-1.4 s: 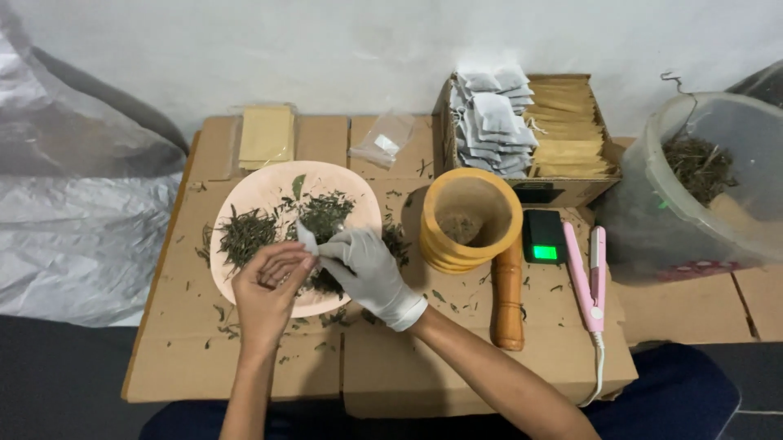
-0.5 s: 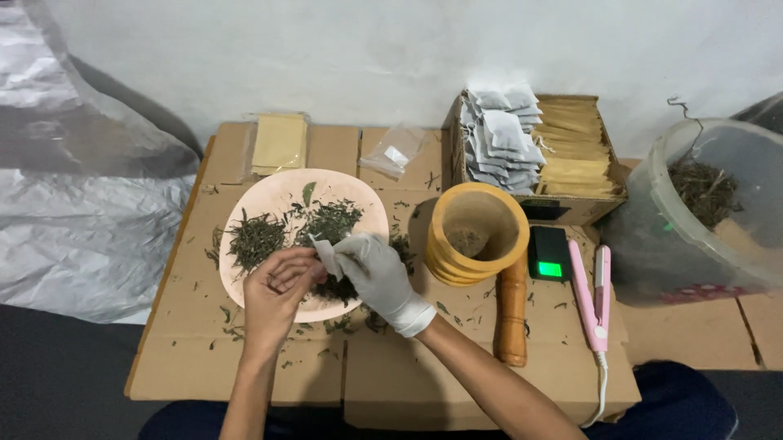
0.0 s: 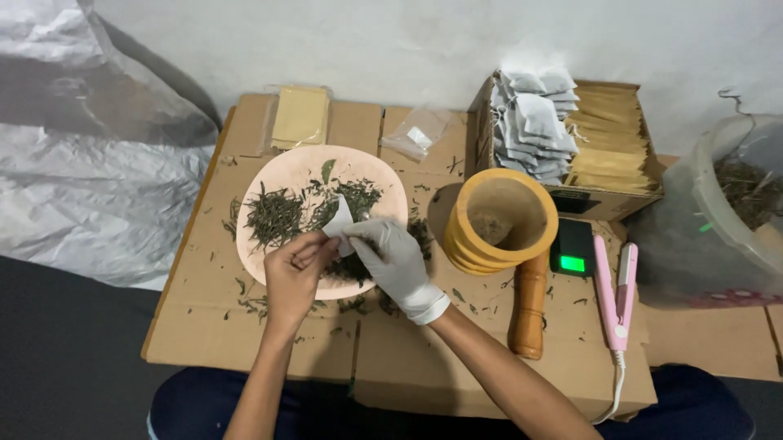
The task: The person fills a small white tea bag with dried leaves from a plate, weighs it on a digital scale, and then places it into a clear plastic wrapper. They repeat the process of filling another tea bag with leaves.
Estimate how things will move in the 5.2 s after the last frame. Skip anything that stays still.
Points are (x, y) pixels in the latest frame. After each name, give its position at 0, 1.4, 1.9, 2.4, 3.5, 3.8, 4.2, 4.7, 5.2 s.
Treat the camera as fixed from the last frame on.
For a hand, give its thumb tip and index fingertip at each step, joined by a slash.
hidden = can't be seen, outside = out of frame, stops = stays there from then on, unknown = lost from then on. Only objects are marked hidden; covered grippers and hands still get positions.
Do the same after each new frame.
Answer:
small white tea bag: (339, 227) (332, 229) (356, 226) (360, 226) (346, 234) (348, 223) (339, 230) (342, 236) (344, 222)
left hand: (338, 245)/(336, 234) (318, 229)/(301, 229) (348, 240)/(342, 233) (354, 246)/(341, 238) (327, 234)/(330, 233) (335, 239)/(334, 235) (339, 242)/(325, 233) (340, 246)/(334, 227) (338, 242)/(340, 233)
right hand: (342, 238)/(340, 231) (353, 228)/(356, 222) (344, 243)/(349, 229) (345, 247)/(347, 232) (350, 237)/(355, 228) (339, 246)/(344, 230) (337, 249)/(342, 234) (335, 253)/(344, 223) (347, 241)/(347, 243)

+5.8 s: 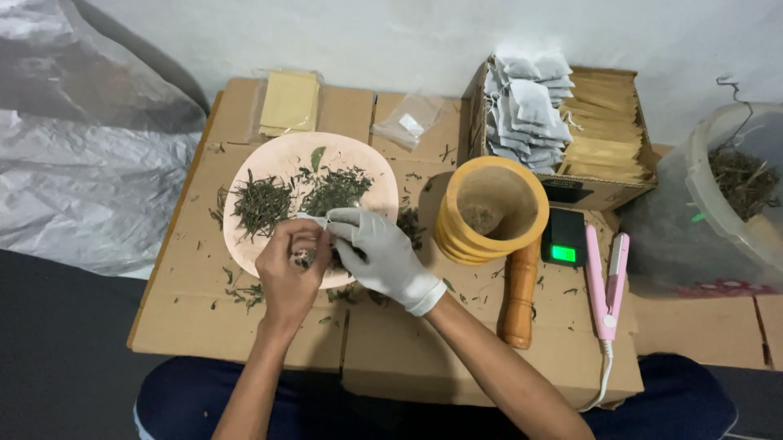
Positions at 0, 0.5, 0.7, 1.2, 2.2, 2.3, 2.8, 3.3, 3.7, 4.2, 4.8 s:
small white tea bag: (313, 221) (308, 215) (309, 209) (322, 226) (325, 243) (323, 244) (321, 244) (318, 239) (318, 241) (313, 234) (314, 229)
left hand: (322, 232)/(316, 226) (319, 233)/(318, 223) (323, 234)/(319, 222) (337, 243)/(323, 206) (342, 256)/(336, 219) (342, 257)/(335, 221) (341, 261)/(334, 224) (337, 255)/(326, 228) (342, 257)/(329, 224) (328, 242)/(314, 222) (319, 238)/(312, 222)
right hand: (335, 240)/(325, 230) (337, 236)/(324, 221) (335, 234)/(324, 221) (336, 234)/(331, 222) (329, 244)/(339, 246) (329, 243)/(338, 246) (330, 252)/(339, 243) (336, 251)/(333, 233) (337, 251)/(337, 235) (327, 229)/(326, 211) (347, 228)/(344, 200)

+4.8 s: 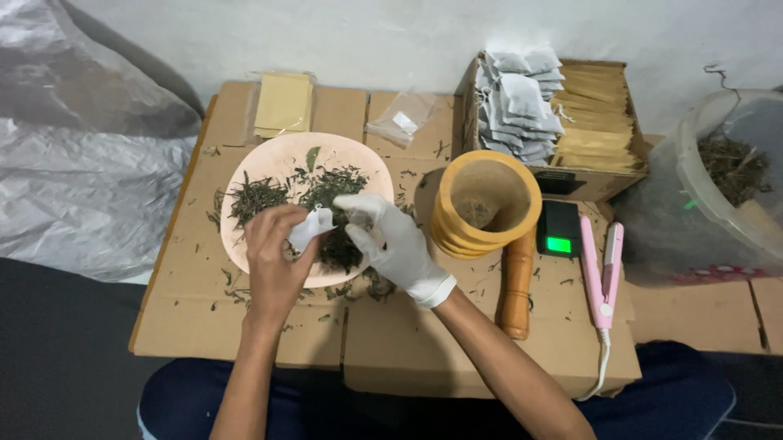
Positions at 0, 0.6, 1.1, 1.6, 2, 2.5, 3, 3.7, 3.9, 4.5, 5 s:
clear plastic spoon: hidden (363, 219) (363, 250) (364, 217) (361, 226) (378, 227) (368, 233) (385, 213) (371, 216) stops
left hand: (316, 236)/(308, 220) (317, 228)/(306, 219) (312, 228)/(295, 218) (316, 225)/(299, 214) (332, 229)/(319, 220) (326, 228)/(319, 220) (336, 233)/(326, 225) (328, 226)/(316, 218) (329, 226)/(315, 219) (322, 223)/(310, 216) (305, 219)/(292, 212)
right hand: (342, 225)/(338, 197) (378, 227)/(381, 212) (374, 279)/(381, 269) (382, 241)/(375, 230) (377, 241)/(367, 235) (401, 247)/(391, 246) (398, 240)/(383, 237) (420, 238)/(402, 230) (412, 247)/(393, 241) (402, 267)/(384, 245) (398, 240)/(385, 234)

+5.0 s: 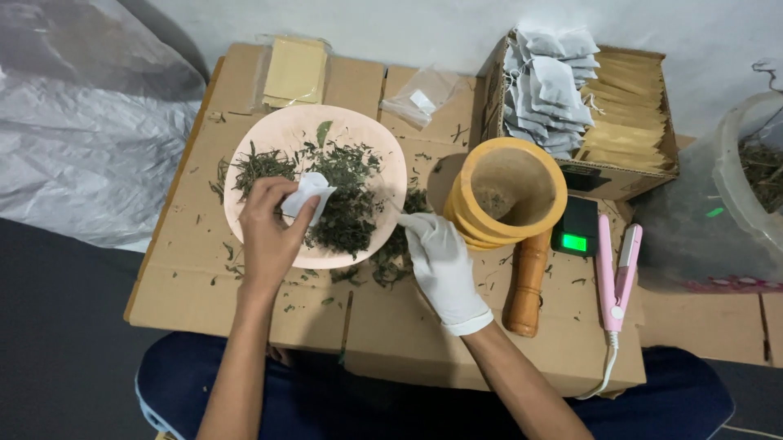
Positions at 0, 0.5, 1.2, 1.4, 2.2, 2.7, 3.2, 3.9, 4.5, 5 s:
small white tea bag: (308, 197) (333, 197) (325, 189) (326, 191) (333, 194) (337, 197) (328, 203) (332, 211) (342, 219) (342, 202)
clear plastic spoon: (383, 202) (375, 219) (395, 199) (398, 196) (397, 195) (383, 207) (379, 204) (379, 221) (366, 214) (372, 201)
left hand: (314, 199)/(302, 190) (340, 198)/(333, 189) (326, 188)/(322, 181) (329, 192)/(321, 183) (337, 198)/(330, 190) (342, 201)/(333, 168) (360, 215)/(337, 173) (349, 226)/(336, 196) (368, 221)/(361, 195) (361, 224)/(337, 159)
right hand: (412, 227)/(399, 220) (392, 236)/(387, 223) (429, 225)/(416, 211) (434, 225)/(422, 212) (437, 226)/(429, 209) (414, 231)/(410, 216) (413, 233)/(404, 219) (427, 244)/(410, 238) (373, 210)/(366, 203) (398, 205)/(386, 202)

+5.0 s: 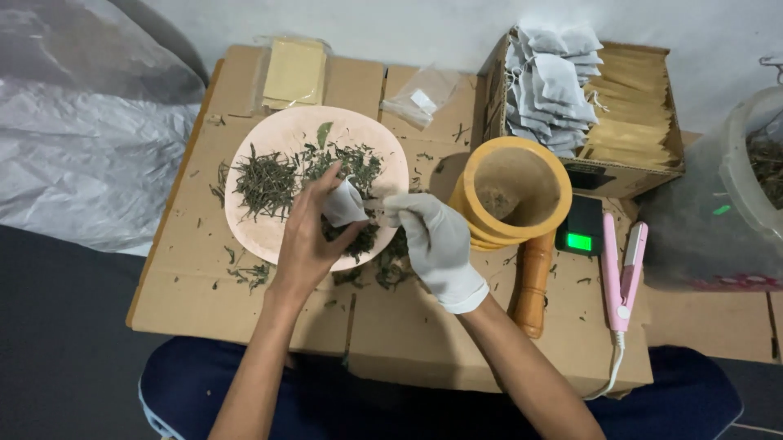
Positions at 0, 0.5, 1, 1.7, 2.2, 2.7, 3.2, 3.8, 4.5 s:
small white tea bag: (344, 204) (350, 201) (348, 204) (340, 193) (323, 193) (334, 194) (337, 191) (329, 186) (334, 192)
clear plastic spoon: (374, 203) (374, 214) (376, 212) (380, 202) (386, 194) (380, 213) (381, 221) (394, 199) (403, 196)
left hand: (363, 225)/(338, 161) (364, 219)/(346, 183) (354, 217)/(346, 186) (344, 210)/(331, 182) (327, 204)/(317, 187) (337, 206)/(329, 192) (340, 205)/(332, 191) (337, 198)/(323, 185) (339, 204)/(325, 191)
right hand: (400, 206)/(389, 203) (387, 223)/(381, 211) (396, 221)/(386, 212) (410, 218)/(402, 209) (399, 213)/(402, 198) (399, 221)/(393, 212) (405, 217)/(398, 210) (428, 217)/(422, 204) (431, 222)/(429, 208)

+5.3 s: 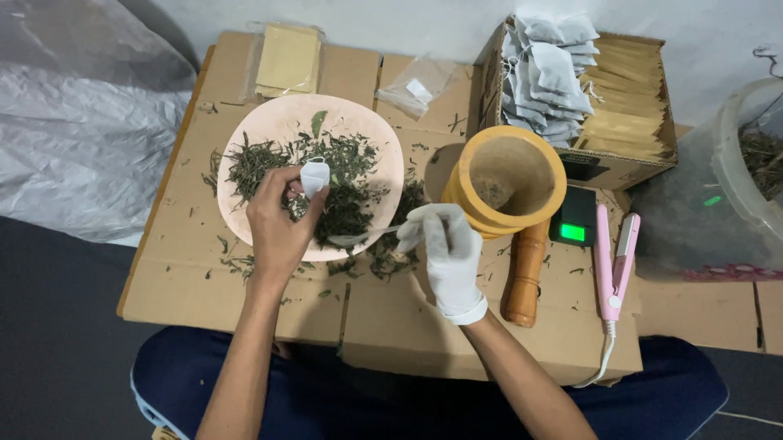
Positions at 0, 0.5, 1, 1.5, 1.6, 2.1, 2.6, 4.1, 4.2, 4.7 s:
clear plastic spoon: (373, 233) (388, 222) (381, 212) (379, 202) (380, 200) (385, 182) (380, 189) (387, 193) (386, 198) (380, 211)
left hand: (323, 191)/(307, 176) (320, 193)/(305, 172) (330, 201)/(324, 175) (325, 197)/(308, 164) (323, 193)/(308, 165) (327, 191)/(316, 173) (337, 193)/(320, 174) (320, 196)/(312, 182) (322, 196)/(314, 181) (333, 201)/(322, 184)
right hand: (427, 211)/(409, 216) (428, 221)/(413, 224) (419, 207)/(400, 208) (429, 202)/(409, 200) (432, 203)/(412, 198) (436, 208)/(421, 198) (416, 214)/(412, 204) (415, 212)/(410, 199) (412, 213)/(406, 202) (405, 212)/(395, 204)

